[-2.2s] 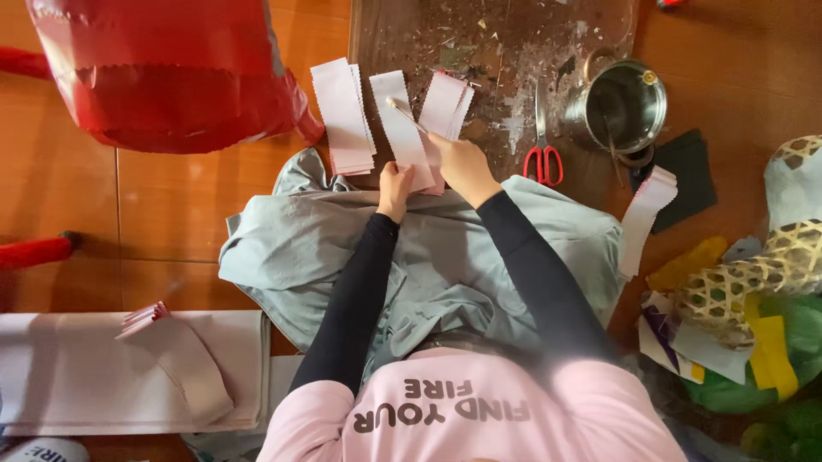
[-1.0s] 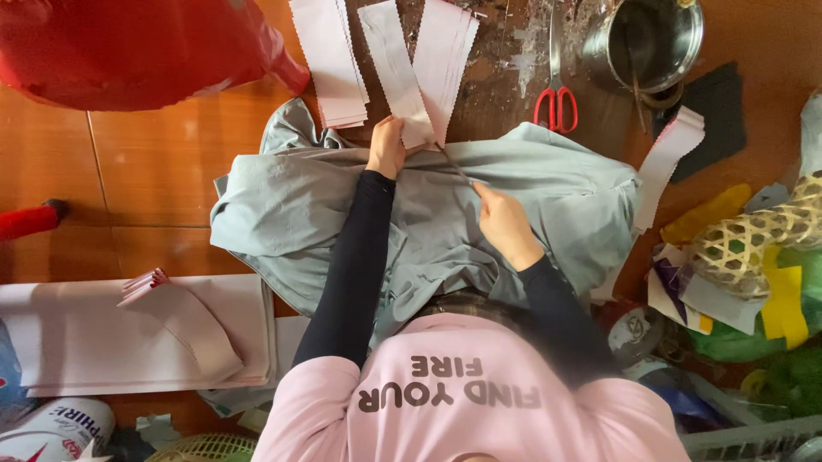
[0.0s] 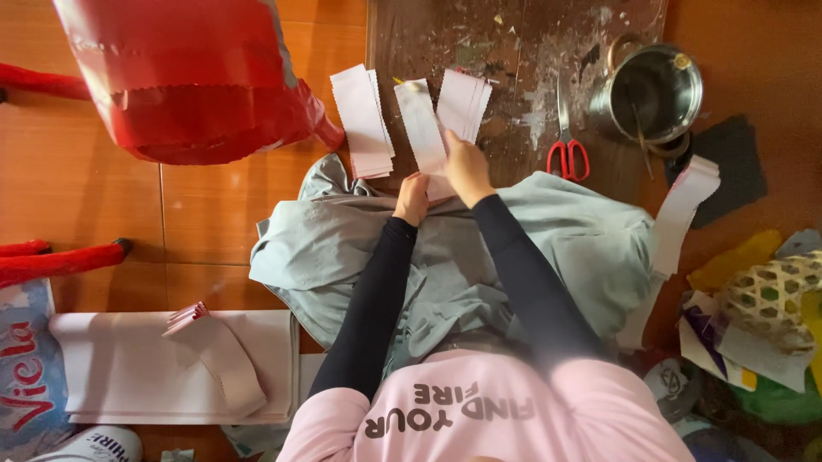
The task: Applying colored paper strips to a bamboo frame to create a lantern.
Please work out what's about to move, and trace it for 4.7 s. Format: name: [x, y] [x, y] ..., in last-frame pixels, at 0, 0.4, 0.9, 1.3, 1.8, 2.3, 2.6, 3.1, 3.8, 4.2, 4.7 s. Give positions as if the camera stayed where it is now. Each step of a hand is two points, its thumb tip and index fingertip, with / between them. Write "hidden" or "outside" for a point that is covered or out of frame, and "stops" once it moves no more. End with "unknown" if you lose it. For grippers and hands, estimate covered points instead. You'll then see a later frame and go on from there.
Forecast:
wooden glue stick: [432, 112] [627, 111] [627, 121] stops
red paper strip with white back: [421, 126] [420, 131] [413, 144] [410, 130] [359, 144] outside outside outside outside hidden hidden
left hand: [428, 174]/[430, 177] [421, 163]/[423, 168] [416, 169]/[424, 164] [431, 181]/[423, 156] [287, 174]/[255, 169] outside outside outside [116, 36]/outside [69, 143]/[92, 142] [440, 160]/[418, 149]
right hand: [453, 156]/[447, 132] [622, 122]/[619, 121] [437, 193]/[426, 184] [439, 166]/[442, 160] [415, 122]/[410, 110] outside outside outside outside [413, 108]/[415, 94] [566, 130]/[570, 140]

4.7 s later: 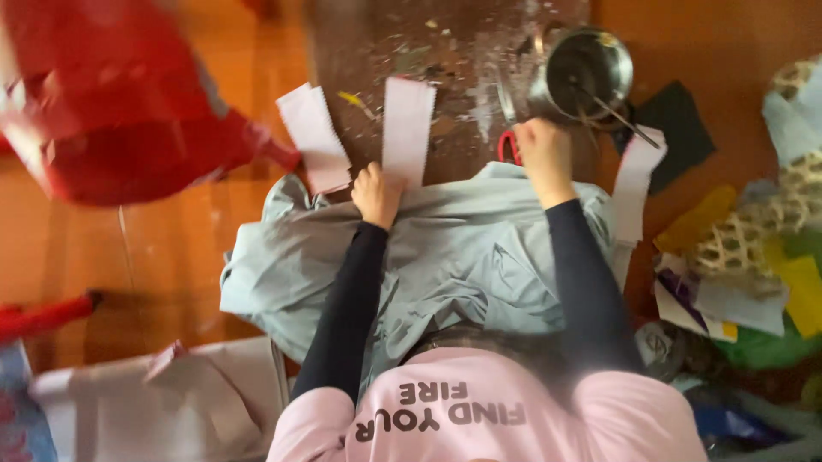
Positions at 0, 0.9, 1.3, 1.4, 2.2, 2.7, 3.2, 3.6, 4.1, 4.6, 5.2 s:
wooden glue stick: [584, 118] [560, 98] [559, 91] [558, 89] [399, 122] [421, 184] [419, 198] [402, 114] [507, 64] [575, 102] [575, 102]
red paper strip with white back: [406, 132] [396, 123] [408, 133] [407, 131] [392, 147] [396, 124] [380, 132] [384, 139] [388, 137] [379, 137] [380, 138]
left hand: [407, 177]/[382, 170] [392, 169]/[379, 168] [390, 165]/[390, 156] [387, 163]/[390, 155] [394, 177]/[401, 176] [377, 160]/[390, 159] [379, 163]/[387, 160] [384, 171]/[395, 165] [382, 166]/[385, 166] [375, 169]/[388, 163] [369, 167]/[384, 162]
right hand: [518, 127]/[523, 135] [554, 135]/[554, 119] [555, 136]/[540, 138] [560, 135]/[544, 135] [433, 149]/[420, 136] [454, 212]/[441, 199] [459, 233]/[449, 215] [428, 155]/[418, 133] [504, 113]/[506, 96] [453, 159]/[440, 163] [408, 190]/[405, 174]

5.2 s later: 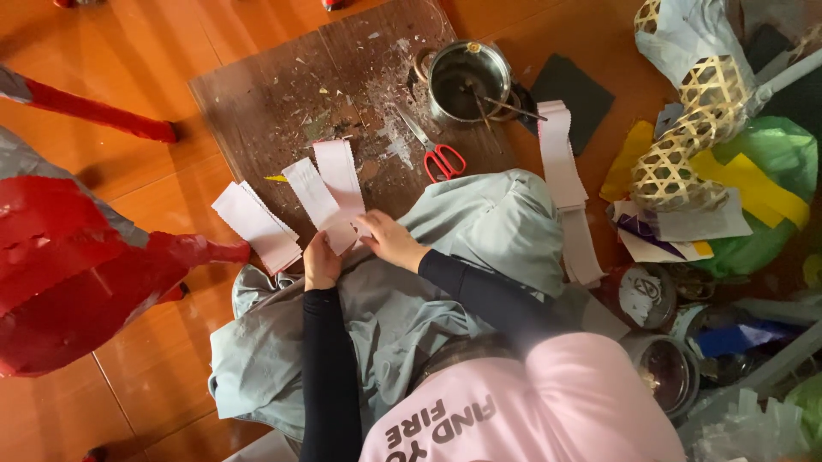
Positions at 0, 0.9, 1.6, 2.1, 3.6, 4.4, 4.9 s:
red paper strip with white back: [320, 203] [310, 200] [258, 299] outside outside outside hidden
stack of white-backed paper strips: [339, 176] [339, 176] [339, 176] [339, 176] [339, 176] [339, 176] [331, 162]
left hand: [324, 230]/[336, 221] [321, 232]/[315, 231] [211, 370]/[200, 377] outside outside [225, 293]/[218, 267] [329, 207]/[314, 203]
right hand: [360, 238]/[354, 225] [335, 229]/[329, 220] [300, 226]/[292, 220] outside [23, 148]/[6, 115] [341, 228]/[344, 206] [334, 191]/[333, 176]

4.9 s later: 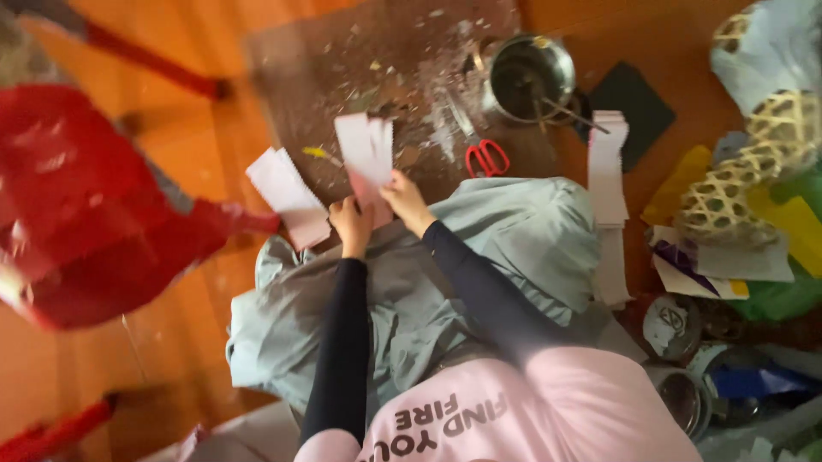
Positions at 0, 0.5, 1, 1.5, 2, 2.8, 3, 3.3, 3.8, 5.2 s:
wooden glue stick: [538, 110] [538, 110] [538, 110] [538, 110] [538, 110] [538, 110] [538, 110] [526, 103] [529, 98] [483, 105]
red paper strip with white back: [358, 160] [351, 166] [355, 166] [353, 183] [354, 191] [349, 171] [359, 175] [348, 172] [351, 175] [343, 172]
stack of white-backed paper strips: [378, 157] [369, 162] [366, 167] [353, 163] [353, 165] [415, 132] stops
left hand: [371, 201]/[356, 195] [368, 207]/[349, 193] [371, 208]/[350, 190] [365, 208]/[364, 193] [361, 206]/[364, 194] [351, 211]/[357, 201] [356, 212]/[359, 196] [350, 210]/[352, 194] stops
right hand: [379, 186]/[379, 172] [381, 197]/[381, 178] [381, 197]/[381, 177] [379, 186]/[390, 165] [375, 189]/[376, 147] [381, 221]/[361, 206] [390, 217]/[372, 205] [496, 126]/[499, 121] [532, 117]/[533, 110] [494, 140]/[484, 135]

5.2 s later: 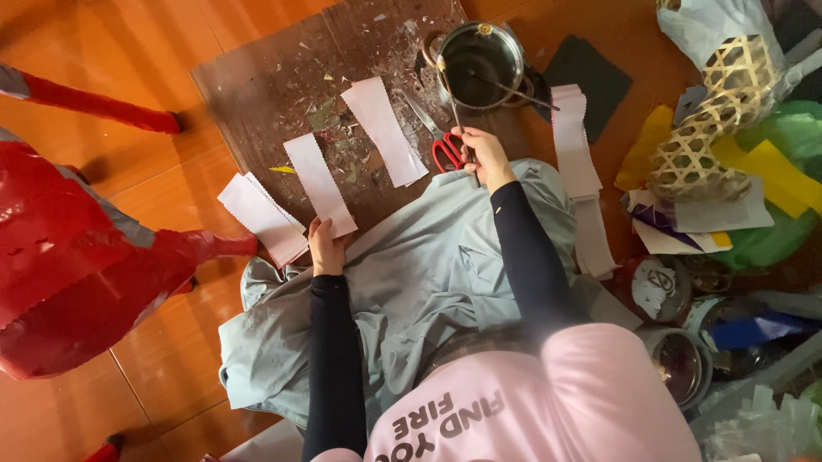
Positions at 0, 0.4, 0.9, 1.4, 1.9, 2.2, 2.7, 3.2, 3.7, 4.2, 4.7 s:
wooden glue stick: [451, 100] [445, 97] [357, 166] [303, 172] [352, 239] [357, 241] [319, 174] [315, 168] [461, 100] [477, 117] [477, 117]
red paper strip with white back: [320, 185] [319, 185] [327, 186] [339, 194] [346, 183] [341, 190] [339, 187] [341, 191] [329, 200] stops
left hand: [327, 220]/[327, 209] [327, 219]/[327, 208] [362, 229]/[348, 219] [352, 225]/[358, 222] [354, 213]/[359, 213] [352, 219]/[361, 210] [350, 219]/[359, 208] [351, 224]/[364, 214] [337, 231]/[345, 223] [336, 229]/[351, 220] [335, 233]/[346, 226]
right hand: [464, 134]/[453, 130] [464, 127]/[452, 132] [401, 186]/[396, 178] [359, 183]/[337, 175] [411, 251]/[394, 242] [416, 256]/[399, 246] [374, 193]/[355, 181] [367, 189]/[348, 171] [472, 107]/[457, 108] [363, 247]/[354, 237] [369, 240]/[362, 237]

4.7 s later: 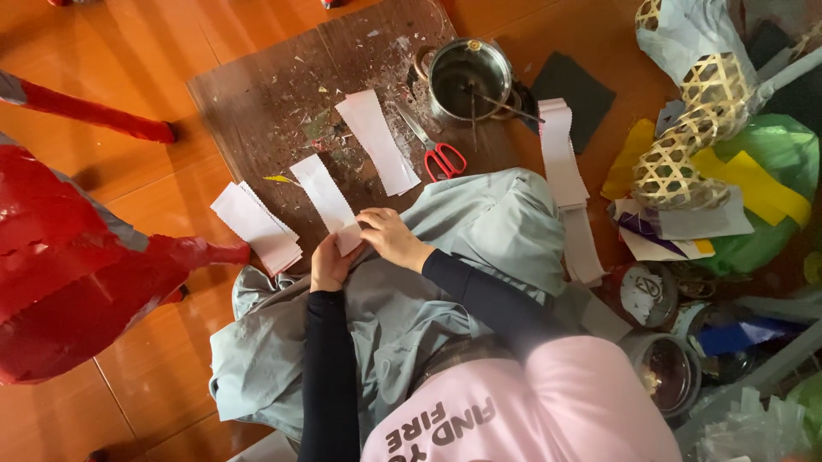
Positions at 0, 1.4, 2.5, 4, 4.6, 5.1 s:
red paper strip with white back: [326, 203] [282, 268] outside [14, 149] hidden hidden
left hand: [335, 233]/[346, 226] [249, 315]/[236, 323] outside outside/[36, 218] [186, 364]/[209, 343] [292, 226]/[304, 213]
right hand: [369, 239]/[363, 237] [321, 214]/[317, 211] [19, 86]/[22, 99] [90, 140]/[70, 117] [381, 194]/[378, 176] [380, 175]/[379, 162]

